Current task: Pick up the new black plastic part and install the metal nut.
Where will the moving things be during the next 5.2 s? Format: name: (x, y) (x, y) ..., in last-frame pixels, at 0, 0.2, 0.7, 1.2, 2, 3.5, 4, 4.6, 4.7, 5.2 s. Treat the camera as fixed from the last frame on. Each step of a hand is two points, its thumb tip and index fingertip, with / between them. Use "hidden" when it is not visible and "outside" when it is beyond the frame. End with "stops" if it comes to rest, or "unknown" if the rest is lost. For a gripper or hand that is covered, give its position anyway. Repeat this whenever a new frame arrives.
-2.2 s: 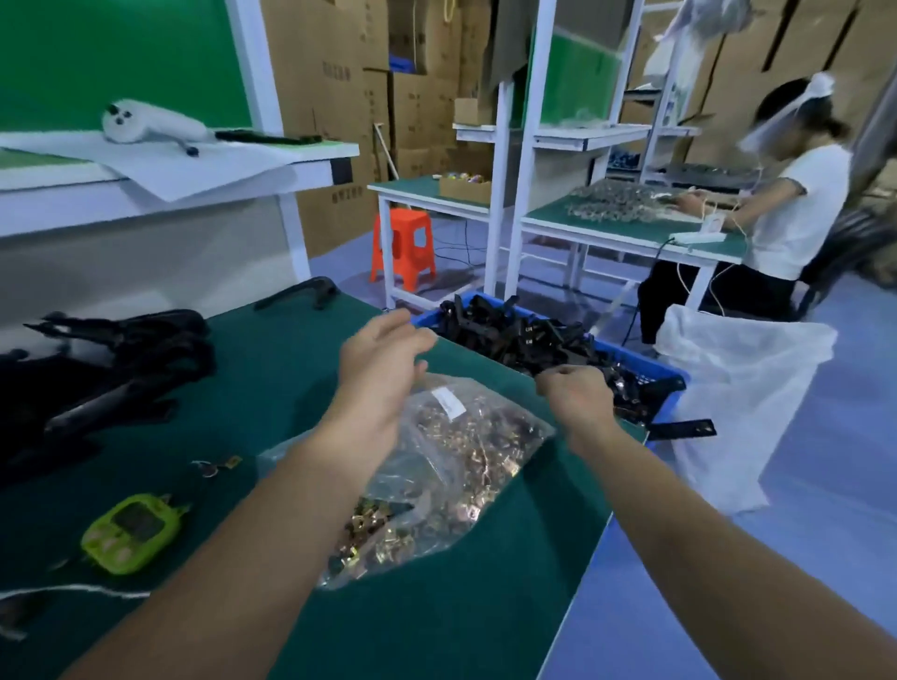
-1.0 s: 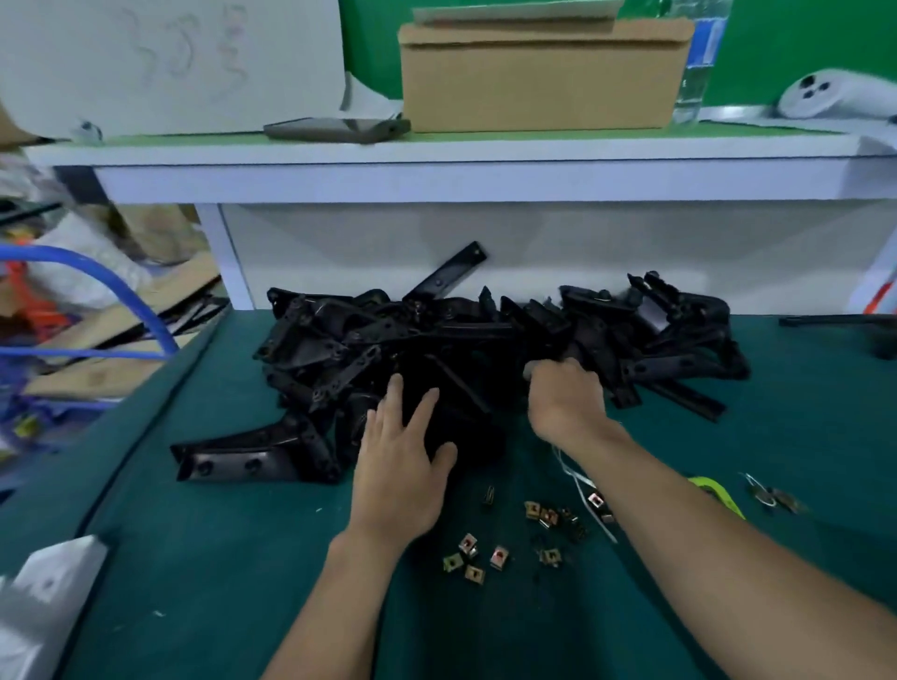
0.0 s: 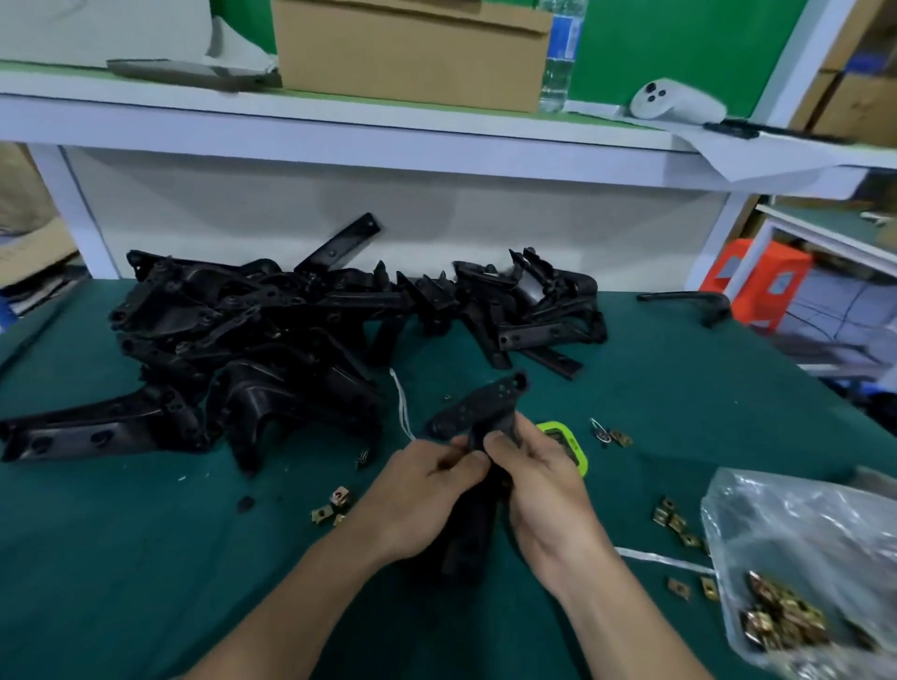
black plastic angled bracket: (479, 470) (499, 459) (499, 444) (547, 433) (592, 401) (486, 492) (475, 495) (475, 499) (475, 502) (457, 502)
brass clip nut: hidden hidden hidden hidden (443, 468) (428, 475) (435, 485) (437, 486) (438, 489) (429, 482)
left hand: (486, 450)/(465, 501) (450, 435)/(453, 454) (418, 482)/(429, 493) (393, 456)/(437, 446) (460, 464)/(464, 457) (418, 473)/(434, 469) (422, 468)/(435, 506) (425, 468)/(441, 497) (424, 470)/(439, 497) (412, 460)/(437, 484)
right hand: (484, 434)/(466, 413) (500, 432)/(492, 429) (480, 471)/(483, 431) (511, 443)/(517, 439) (581, 427)/(605, 434) (520, 499)/(497, 454) (511, 505)/(494, 477) (513, 504)/(496, 482) (511, 505)/(495, 483) (497, 513)/(494, 501)

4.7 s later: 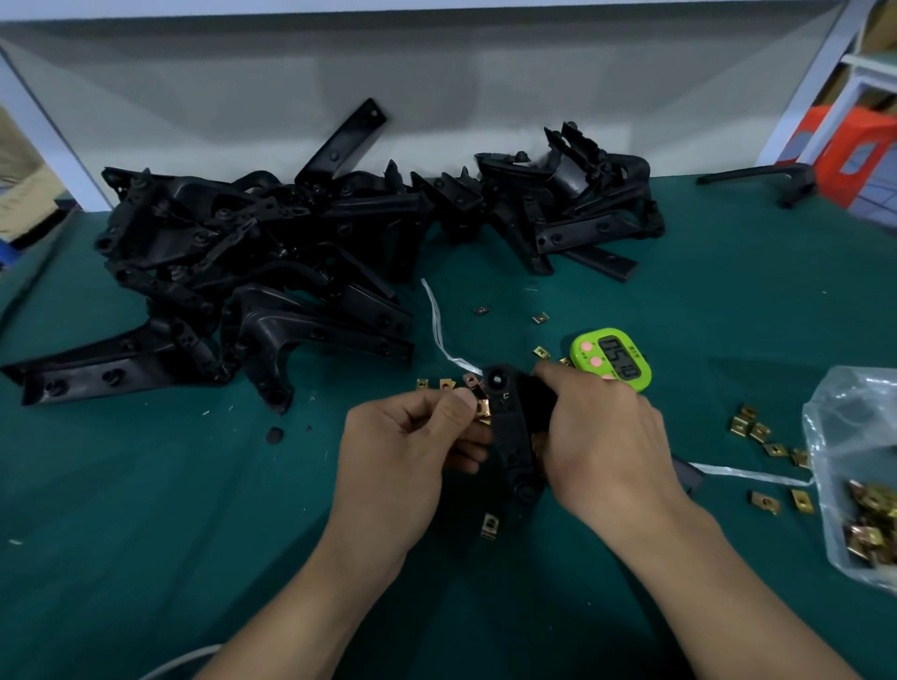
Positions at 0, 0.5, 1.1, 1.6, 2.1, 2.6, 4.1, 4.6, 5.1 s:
black plastic angled bracket: (523, 421) (503, 422) (517, 408) (570, 387) (557, 394) (539, 397) (525, 446) (519, 468) (506, 456)
brass clip nut: (482, 409) (471, 402) (494, 387) (559, 354) (542, 364) (517, 371) (507, 419) (508, 452) (491, 440)
left hand: (464, 389)/(484, 419) (449, 380)/(480, 405) (486, 404)/(500, 378) (549, 487)/(557, 446) (495, 432)/(503, 434) (484, 428)/(493, 437) (500, 430)/(518, 438) (502, 446)/(494, 472) (489, 447)/(484, 444)
right hand: (565, 422)/(544, 399) (548, 432)/(547, 419) (525, 420)/(544, 403) (582, 406)/(586, 388) (543, 404)/(555, 376) (576, 431)/(567, 390) (518, 433)/(549, 448) (517, 449)/(542, 449) (481, 444)/(525, 445)

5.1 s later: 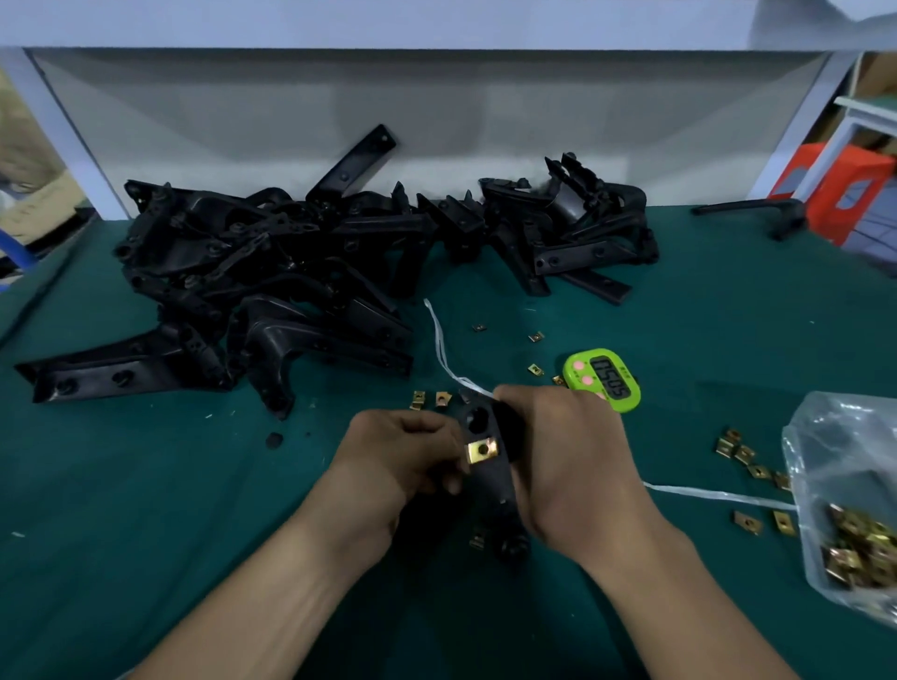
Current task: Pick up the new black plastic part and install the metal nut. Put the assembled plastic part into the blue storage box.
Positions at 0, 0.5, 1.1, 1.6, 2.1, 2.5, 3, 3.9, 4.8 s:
black plastic angled bracket: (496, 465) (533, 428) (533, 418) (527, 425) (527, 425) (526, 430) (535, 409) (553, 381) outside
brass clip nut: (482, 450) (515, 411) (518, 398) (510, 403) (509, 403) (508, 411) (523, 385) (508, 337) hidden
brass clip nut: hidden (424, 381) (499, 438) (508, 463) (520, 461) (525, 466) (523, 439) (484, 388) hidden
left hand: (481, 457)/(476, 454) (420, 381)/(426, 386) (503, 437)/(499, 443) (512, 461)/(507, 466) (519, 456)/(521, 467) (522, 457)/(531, 481) (545, 480)/(559, 436) (489, 412)/(538, 387) outside
right hand: (473, 453)/(515, 456) (537, 423)/(543, 418) (561, 420)/(556, 404) (564, 430)/(549, 417) (582, 417)/(555, 411) (579, 422)/(559, 418) (586, 415)/(579, 418) (535, 401)/(561, 409) outside

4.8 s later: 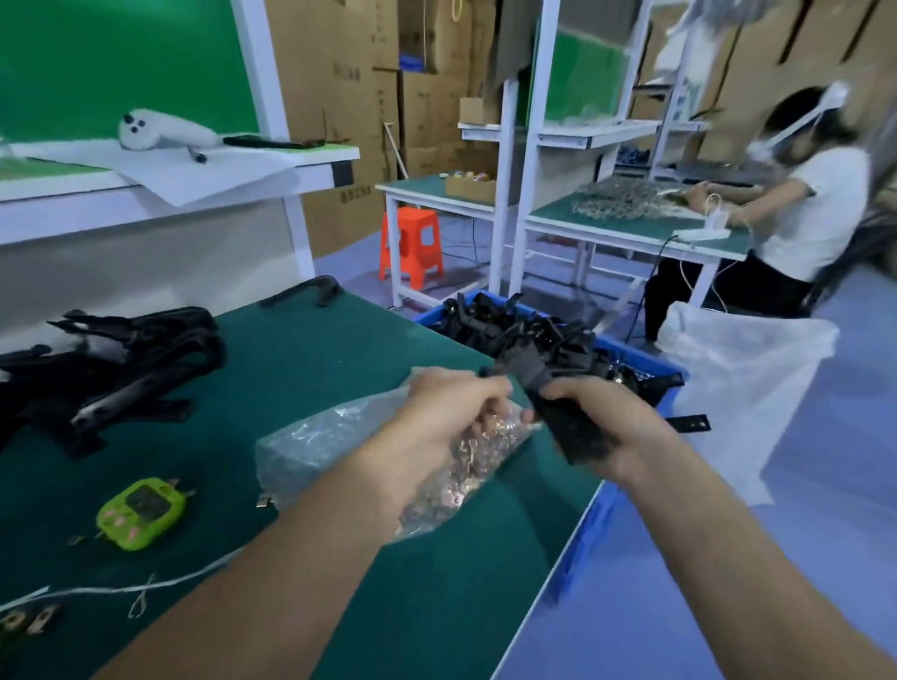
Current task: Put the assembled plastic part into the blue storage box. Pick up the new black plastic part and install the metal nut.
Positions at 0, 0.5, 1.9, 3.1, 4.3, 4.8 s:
black plastic angled bracket: hidden hidden (87, 368) (158, 602) stops
left hand: (508, 389)/(504, 403) (444, 382)/(462, 368) outside outside outside outside
right hand: (536, 391)/(530, 401) (462, 352)/(445, 350) (77, 377)/(70, 347) (138, 500)/(158, 513) (233, 525)/(211, 531) (288, 543)/(279, 551)

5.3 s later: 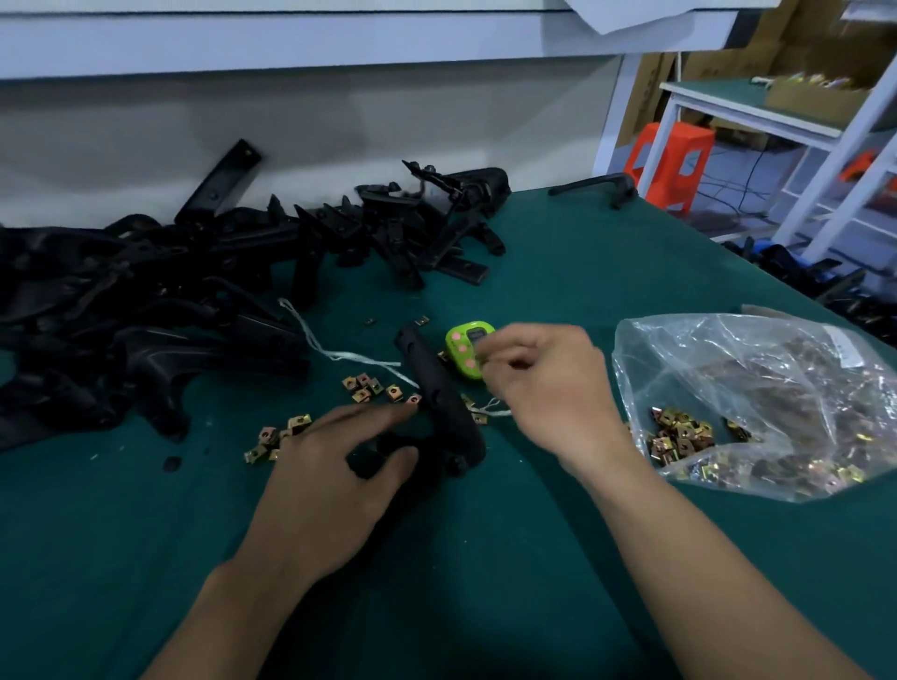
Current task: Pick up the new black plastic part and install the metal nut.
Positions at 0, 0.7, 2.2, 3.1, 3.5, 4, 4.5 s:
black plastic angled bracket: (446, 414) (452, 393) (434, 430) (419, 447) (418, 446) (417, 437) (483, 371)
brass clip nut: hidden (357, 414) (385, 421) (388, 425) (386, 422) (397, 423) (485, 348)
left hand: (411, 453)/(419, 407) (347, 397)/(345, 417) (375, 411)/(385, 424) (383, 406)/(390, 434) (378, 403)/(387, 430) (393, 412)/(401, 427) (415, 436)/(420, 402)
right hand: (493, 373)/(472, 354) (480, 404)/(423, 396) (468, 467)/(456, 453) (477, 475)/(449, 461) (479, 476)/(455, 460) (443, 448)/(444, 460) (500, 410)/(513, 406)

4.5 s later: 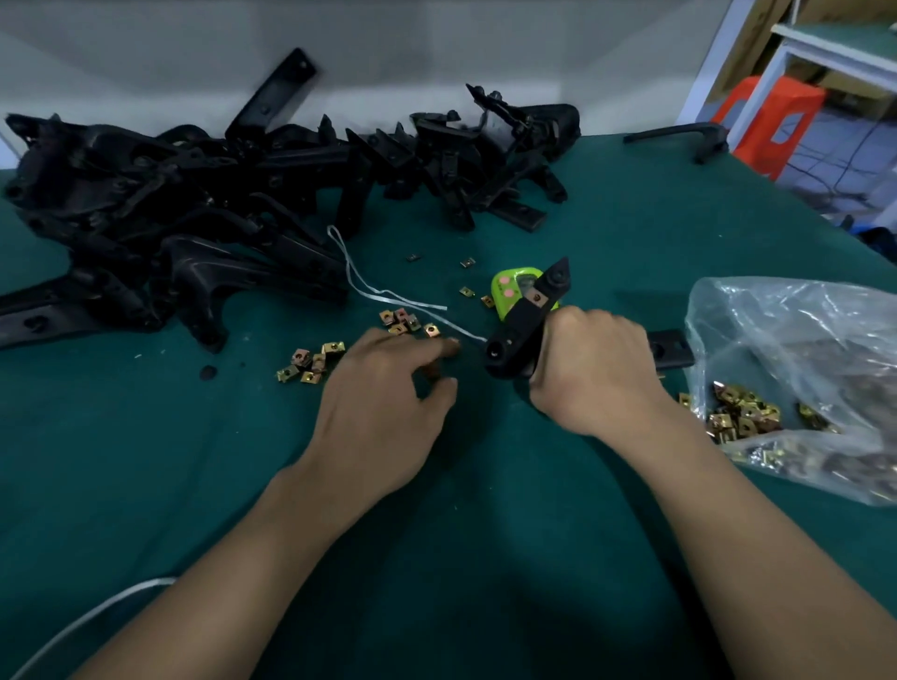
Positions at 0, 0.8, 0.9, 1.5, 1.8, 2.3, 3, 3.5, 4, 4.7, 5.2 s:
black plastic angled bracket: (527, 325) (536, 347) (537, 348) (537, 348) (515, 352) (515, 355) (510, 360) (501, 369) (499, 369) (494, 377) (489, 390)
brass clip nut: (535, 297) (541, 316) (541, 317) (544, 319) (522, 322) (522, 325) (513, 334) (499, 345) (497, 345) (493, 351) (481, 377)
brass clip nut: hidden hidden hidden hidden hidden (451, 373) (453, 376) (468, 390) (472, 380) (472, 395) (475, 404)
left hand: (451, 378)/(459, 344) (486, 325)/(481, 341) (474, 321)/(481, 322) (482, 318)/(487, 327) (444, 274)/(466, 281) (450, 384)/(456, 342) (467, 390)/(458, 364) (461, 392)/(481, 376) (472, 388)/(472, 367) (480, 403)/(478, 379) (477, 426)/(488, 348)
right hand: (543, 366)/(559, 362) (564, 387)/(568, 378) (564, 389)/(567, 378) (560, 389)/(568, 379) (540, 387)/(552, 385) (534, 391)/(550, 390) (535, 397)/(534, 397) (542, 394)/(529, 389) (538, 393)/(526, 388) (542, 395)/(533, 396) (533, 395)/(523, 406)

